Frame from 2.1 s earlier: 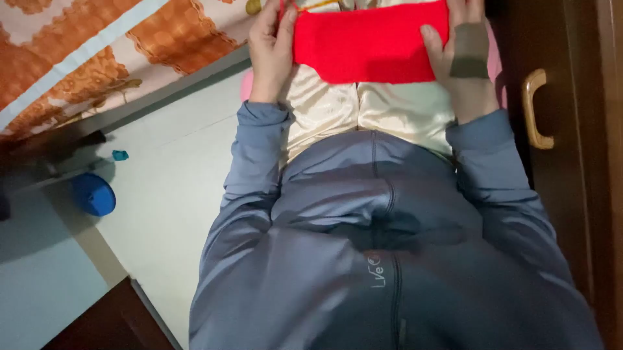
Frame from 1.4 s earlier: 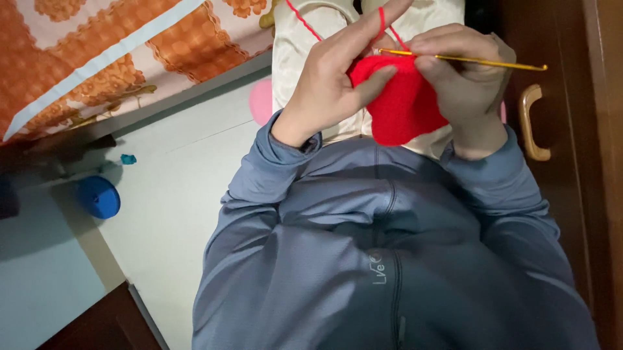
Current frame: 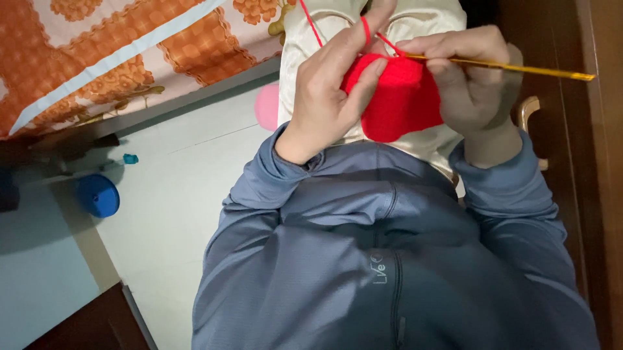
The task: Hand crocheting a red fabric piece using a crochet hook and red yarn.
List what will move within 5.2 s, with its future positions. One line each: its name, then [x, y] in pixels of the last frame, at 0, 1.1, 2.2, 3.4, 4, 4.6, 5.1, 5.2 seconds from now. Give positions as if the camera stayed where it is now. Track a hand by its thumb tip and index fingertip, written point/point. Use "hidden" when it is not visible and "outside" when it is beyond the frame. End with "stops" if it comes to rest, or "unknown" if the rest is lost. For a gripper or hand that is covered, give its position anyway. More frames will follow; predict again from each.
red crocheted fabric piece: [399, 97] [403, 99] [402, 107] [424, 96] [417, 97] [411, 100] [412, 97] [405, 100]
gold crochet hook: [494, 66] [508, 54] [489, 105] [469, 41] [475, 47] [478, 61] [476, 61] [468, 67]
red yarn strand: [366, 29] [369, 31] [365, 29] [400, 61] [333, 18] [370, 36] [368, 28] [365, 30]
left hand: [380, 59]/[378, 16] [383, 59]/[387, 12] [390, 57]/[392, 3] [402, 70]/[417, 51] [394, 56]/[405, 41] [378, 51]/[394, 16] [378, 40]/[389, 9] [376, 45]/[385, 9]
right hand: [438, 61]/[419, 48] [449, 62]/[443, 47] [439, 83]/[424, 71] [455, 31]/[438, 29] [456, 48]/[446, 39] [438, 54]/[434, 47] [447, 61]/[436, 53] [429, 54]/[425, 47]

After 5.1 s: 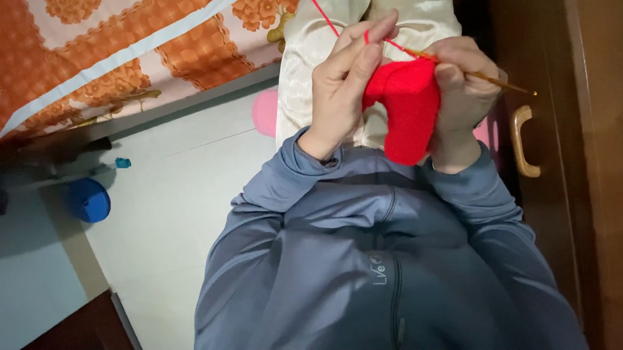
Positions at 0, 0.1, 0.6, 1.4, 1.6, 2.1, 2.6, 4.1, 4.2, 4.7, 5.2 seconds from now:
red crocheted fabric piece: [409, 105] [402, 108] [410, 112] [387, 113] [382, 112] [369, 121] [395, 104] [395, 109] [395, 109] [394, 102] [401, 86]
gold crochet hook: [469, 72] [462, 77] [456, 59] [476, 83] [486, 79] [499, 67] [459, 67] [497, 45] [502, 45] [503, 75] [442, 104]
red yarn strand: [367, 38] [365, 40] [364, 54] [368, 20] [367, 21] [379, 28] [380, 23] [368, 25] [369, 25] [369, 30] [358, 27]
left hand: [377, 49]/[388, 21] [375, 55]/[383, 21] [377, 61]/[385, 30] [396, 71]/outside [386, 72]/outside [383, 84]/[410, 14] [404, 70]/[396, 3] [387, 64]/[388, 3] [386, 64]/[388, 5] [381, 65]/[385, 5] [392, 60]/outside
right hand: [443, 71]/[432, 63] [425, 64]/[421, 57] [446, 57]/[427, 57] [424, 70]/[419, 70] [431, 67]/[423, 70] [428, 66]/[427, 71] [422, 67]/[417, 60] [457, 54]/[453, 47] [458, 52]/[450, 46] [438, 60]/[431, 63] [419, 67]/[409, 69]

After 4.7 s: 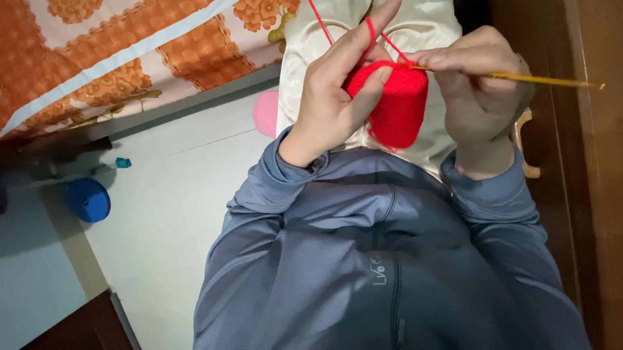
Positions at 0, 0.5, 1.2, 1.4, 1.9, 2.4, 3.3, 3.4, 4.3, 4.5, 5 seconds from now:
red crocheted fabric piece: [395, 103] [402, 87] [391, 103] [400, 99] [408, 103] [389, 106] [383, 104] [381, 106] [396, 101] [399, 101] [399, 105]
gold crochet hook: [504, 76] [443, 105] [497, 92] [491, 61] [468, 46] [468, 73] [485, 83] [489, 81] [464, 60] [458, 73] [483, 48]
red yarn strand: [371, 31] [359, 28] [363, 26] [371, 34] [389, 65] [373, 23] [371, 17] [372, 17] [385, 21] [378, 22] [368, 28]
left hand: [383, 66]/[387, 6] [393, 61]/outside [385, 55]/[383, 1] [388, 55]/[386, 5] [404, 66]/[407, 41] [404, 76]/[391, 2] [400, 70]/[389, 1] [399, 70]/[393, 2] [407, 72]/[406, 3] [405, 67]/[395, 3] [388, 66]/[393, 7]
right hand: [440, 61]/[433, 64] [420, 68]/[410, 70] [456, 76]/[442, 75] [465, 58]/[458, 51] [451, 39]/[445, 20] [430, 69]/[420, 57] [437, 68]/[429, 68] [443, 70]/[432, 68] [442, 64]/[432, 55] [422, 70]/[418, 58] [451, 50]/[453, 38]

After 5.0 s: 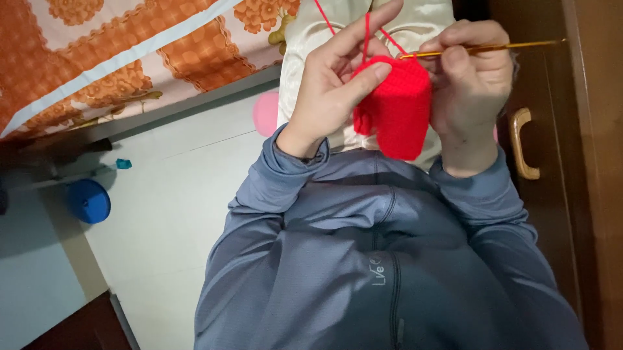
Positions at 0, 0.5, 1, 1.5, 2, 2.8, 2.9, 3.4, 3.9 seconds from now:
red crocheted fabric piece: [398, 105] [397, 101] [396, 100] [397, 97] [395, 105] [398, 102] [396, 104] [398, 107] [411, 97]
gold crochet hook: [482, 49] [487, 53] [490, 74] [466, 101] [449, 104] [467, 79] [467, 85] [477, 73] [471, 49]
red yarn strand: [367, 29] [368, 27] [372, 29] [375, 39] [383, 36] [375, 45] [381, 47] [374, 28] [392, 65]
left hand: [387, 66]/[392, 8] [390, 63]/[390, 4] [389, 61]/[390, 6] [390, 61]/[391, 15] [400, 69]/[408, 8] [393, 67]/[396, 24] [397, 69]/[401, 28] [406, 81]/[391, 5] [407, 67]/[407, 40]
right hand: [450, 51]/[452, 39] [446, 57]/[447, 47] [440, 61]/[434, 57] [420, 66]/[411, 70] [409, 82]/[416, 79] [435, 68]/[424, 58] [431, 70]/[421, 59] [437, 67]/[428, 60] [451, 41]/[452, 22]

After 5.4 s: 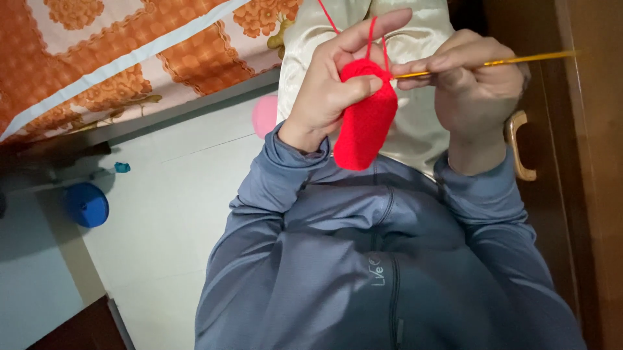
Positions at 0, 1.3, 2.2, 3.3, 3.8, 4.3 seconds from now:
red crocheted fabric piece: [366, 115] [395, 111] stops
gold crochet hook: [483, 64] [469, 58] [490, 67] [475, 110] [475, 73] [475, 92]
red yarn strand: [372, 32] [363, 32] [362, 34] [360, 35] [365, 45] [373, 38]
left hand: [382, 81]/[402, 15] [376, 56]/[386, 5] [384, 60]/[382, 10] [384, 65]/[388, 20] [394, 66]/[391, 24] [388, 71]/[399, 28]
right hand: [444, 62]/[433, 67] [448, 58]/[439, 48] [447, 65]/[438, 56] [437, 87]/[434, 78] [447, 74]/[440, 58] [439, 74]/[432, 65]

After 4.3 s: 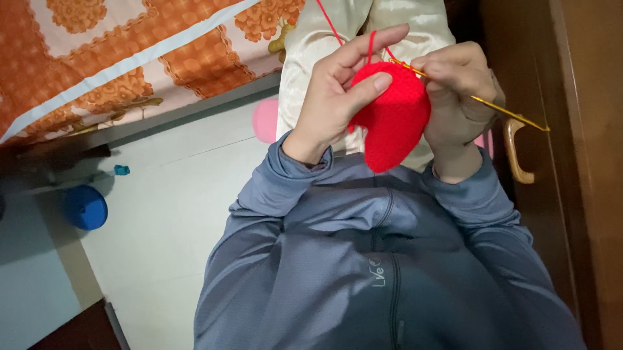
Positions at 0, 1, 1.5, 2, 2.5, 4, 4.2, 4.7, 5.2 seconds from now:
red crocheted fabric piece: [394, 113] [395, 114] [397, 98] [394, 100] [392, 96] [389, 101] [389, 101] [388, 108] [387, 109]
gold crochet hook: [471, 96] [462, 109] [442, 60] [471, 71] [431, 58] [462, 66] [473, 64] [478, 61] [479, 57]
red yarn strand: [372, 44] [358, 50] [375, 83] [364, 61] [366, 68] [378, 33] [373, 35] [364, 42] [365, 44]
left hand: [387, 76]/[398, 34] [397, 90]/[379, 23] [399, 80]/[392, 56] [395, 75]/[378, 27] [379, 71]/[383, 44] [404, 77]/[398, 14] [406, 77]/[392, 13] [390, 78]/[390, 22] [387, 80]/[391, 24]
right hand: [436, 79]/[430, 70] [424, 87]/[421, 82] [438, 55]/[436, 37] [445, 67]/[447, 57] [440, 52]/[435, 37] [431, 69]/[429, 58] [444, 63]/[442, 51] [444, 60]/[445, 49] [450, 64]/[447, 42]

